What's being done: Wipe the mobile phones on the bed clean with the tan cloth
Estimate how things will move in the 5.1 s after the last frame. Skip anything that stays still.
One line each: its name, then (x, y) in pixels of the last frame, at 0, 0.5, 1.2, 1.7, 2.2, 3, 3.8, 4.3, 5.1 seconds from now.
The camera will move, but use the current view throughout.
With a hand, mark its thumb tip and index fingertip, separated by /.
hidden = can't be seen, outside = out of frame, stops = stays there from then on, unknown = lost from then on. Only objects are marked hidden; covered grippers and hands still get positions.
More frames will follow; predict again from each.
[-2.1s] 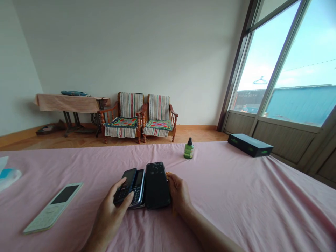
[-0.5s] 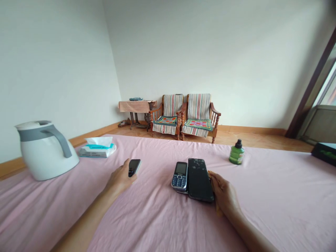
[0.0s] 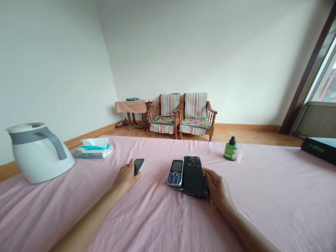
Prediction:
black keypad phone: (138, 165) (164, 171) (159, 173) (159, 173) (159, 173) (159, 173) (159, 173) (159, 173) hidden
white remote-like handset: (141, 168) hidden hidden hidden (161, 185) (161, 185) (161, 185) (161, 185) hidden
blue keypad phone: (176, 173) (176, 173) (177, 172) (179, 172) (201, 174) (229, 168) (239, 159) (176, 160) (168, 175)
tan cloth: (210, 196) (210, 197) (210, 193) (209, 191) (222, 196) (227, 203) (246, 186) (239, 186) (237, 189)
left hand: (139, 171)/(134, 160) (166, 180)/(163, 164) (174, 170)/(171, 161) (179, 171)/(177, 167) (195, 172)/(194, 162) (216, 170)/(216, 151) (234, 161)/(231, 157) (171, 155)/(168, 162) (165, 179)/(157, 165)
right hand: (206, 172)/(200, 169) (206, 172)/(200, 170) (208, 172)/(203, 169) (209, 170)/(203, 167) (218, 171)/(211, 173) (219, 173)/(212, 174) (248, 167)/(240, 167) (238, 169)/(231, 170) (234, 170)/(228, 172)

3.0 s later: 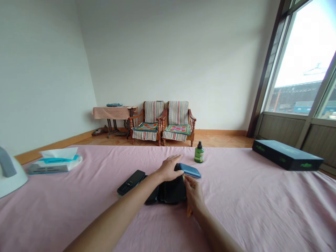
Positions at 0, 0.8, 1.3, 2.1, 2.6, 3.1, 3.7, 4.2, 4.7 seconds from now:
blue keypad phone: (188, 171) (198, 163) (137, 167) (133, 181) (133, 182) (129, 190) stops
small grey touchscreen phone: hidden (154, 188) (154, 188) (154, 188) (154, 188) (156, 184) (143, 185) (128, 179) (130, 178)
tan cloth: (188, 203) (204, 186) (200, 186) (198, 189) (198, 189) stops
left hand: (183, 174)/(184, 157) (199, 165)/(198, 161) (141, 164)/(139, 171) (135, 188)/(129, 175) (135, 192)/(131, 171) (157, 204)/(163, 187) (131, 185)/(137, 183) (121, 182)/(123, 179) (130, 191)/(127, 172)
right hand: (183, 177)/(179, 178) (205, 169)/(202, 169) (199, 171)/(196, 173) (195, 172)/(194, 175) (194, 173)/(193, 175) (193, 174)/(191, 177) (191, 174)/(190, 177) stops

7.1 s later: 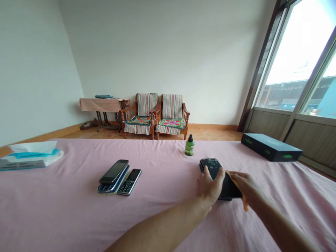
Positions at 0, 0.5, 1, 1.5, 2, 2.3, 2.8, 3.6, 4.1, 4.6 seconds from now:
blue keypad phone: (111, 185) (111, 185) (111, 185) (110, 186) (113, 187) (139, 189) (165, 188) (163, 187) (161, 196) (161, 196)
small grey touchscreen phone: (114, 172) (114, 172) (114, 172) (115, 173) (118, 173) (143, 174) (156, 181) (180, 194) stops
silver and black keypad phone: (130, 181) (130, 181) (130, 181) (128, 184) (137, 185) (168, 178) (172, 169) (176, 170) (181, 179) (165, 180)
tan cloth: (242, 196) (211, 192) (181, 189) (136, 170) (144, 169) (173, 164) (177, 154) (180, 155) (184, 163) (177, 169)
dark smartphone with patterned back: (223, 178) (234, 178) stops
left hand: (220, 168)/(204, 167) (213, 186)/(201, 163) (101, 156)/(109, 159) (104, 171)/(116, 169) (115, 168)/(121, 167) (142, 172)/(143, 169) (160, 169)/(167, 170) (160, 170)/(163, 167) (156, 169)/(164, 167) (156, 170)/(163, 166)

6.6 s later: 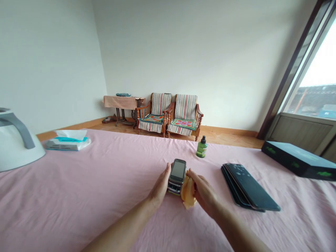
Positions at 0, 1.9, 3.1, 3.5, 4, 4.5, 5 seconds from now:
small grey touchscreen phone: (178, 171) (167, 166) stops
tan cloth: hidden (248, 184) (192, 188) (188, 204) (182, 194) (191, 202) (184, 191)
dark smartphone with patterned back: (251, 185) (240, 179) (191, 204) (188, 197) (182, 181) (183, 184) (183, 184)
left hand: (169, 163)/(180, 163) (197, 211)/(195, 220) (156, 161)/(159, 161) (161, 161)/(167, 163) (162, 162)/(164, 161) (201, 209)/(194, 175) (174, 184)/(181, 178)

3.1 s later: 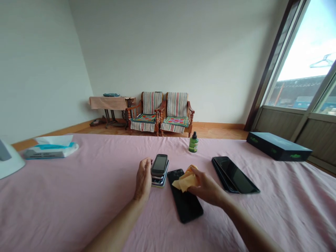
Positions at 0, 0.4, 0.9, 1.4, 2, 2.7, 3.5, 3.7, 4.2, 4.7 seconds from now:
tan cloth: (185, 182) (182, 197) (176, 188) (184, 195) (177, 185) (160, 187) (147, 189) (147, 190) (146, 188) (146, 185)
dark smartphone with patterned back: (185, 197) (182, 191) (175, 177) (177, 179) (177, 179) (177, 179) (177, 179) (177, 179) hidden hidden
black smartphone: (237, 175) (237, 175) (237, 175) (237, 175) (237, 175) (231, 166) (178, 176) (177, 177) (175, 179) (175, 179)
left hand: (150, 160)/(152, 160) (154, 160)/(161, 161) (155, 160)/(157, 159) (193, 200)/(185, 169) (167, 180)/(174, 173) unknown
right hand: (191, 187)/(186, 176) (194, 221)/(184, 185) (179, 199)/(175, 179) (192, 194)/(181, 180) (217, 167)/(214, 162) (226, 172)/(237, 170) (180, 175)/(184, 172) (182, 179)/(183, 175) (182, 184)/(180, 178) (191, 174)/(189, 167)

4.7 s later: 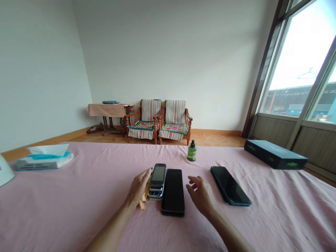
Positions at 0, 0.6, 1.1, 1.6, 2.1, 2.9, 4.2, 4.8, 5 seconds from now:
tan cloth: (143, 198) (144, 198) (144, 198) (143, 202) (143, 201) (144, 200) (151, 188) (151, 194) (152, 194)
black smartphone: (230, 185) (224, 180) (215, 172) (178, 183) (174, 190) (173, 193) (173, 193) hidden hidden
black smartphone: hidden hidden hidden (229, 186) (229, 186) (223, 181) (189, 185) (175, 190) (175, 190)
left hand: (153, 169)/(158, 173) (155, 171)/(155, 182) (156, 171)/(154, 182) (155, 171)/(154, 183) (155, 172)/(157, 181) (156, 172)/(158, 179) (159, 179)/(161, 173) (160, 179)/(162, 178) (159, 179)/(162, 177)
right hand: (190, 184)/(188, 177) (222, 185)/(232, 176) (214, 180)/(226, 167) (178, 186)/(187, 173) (181, 191)/(180, 183) (220, 187)/(231, 176) (191, 175)/(189, 182) (183, 184)/(181, 185) (203, 178)/(201, 174)

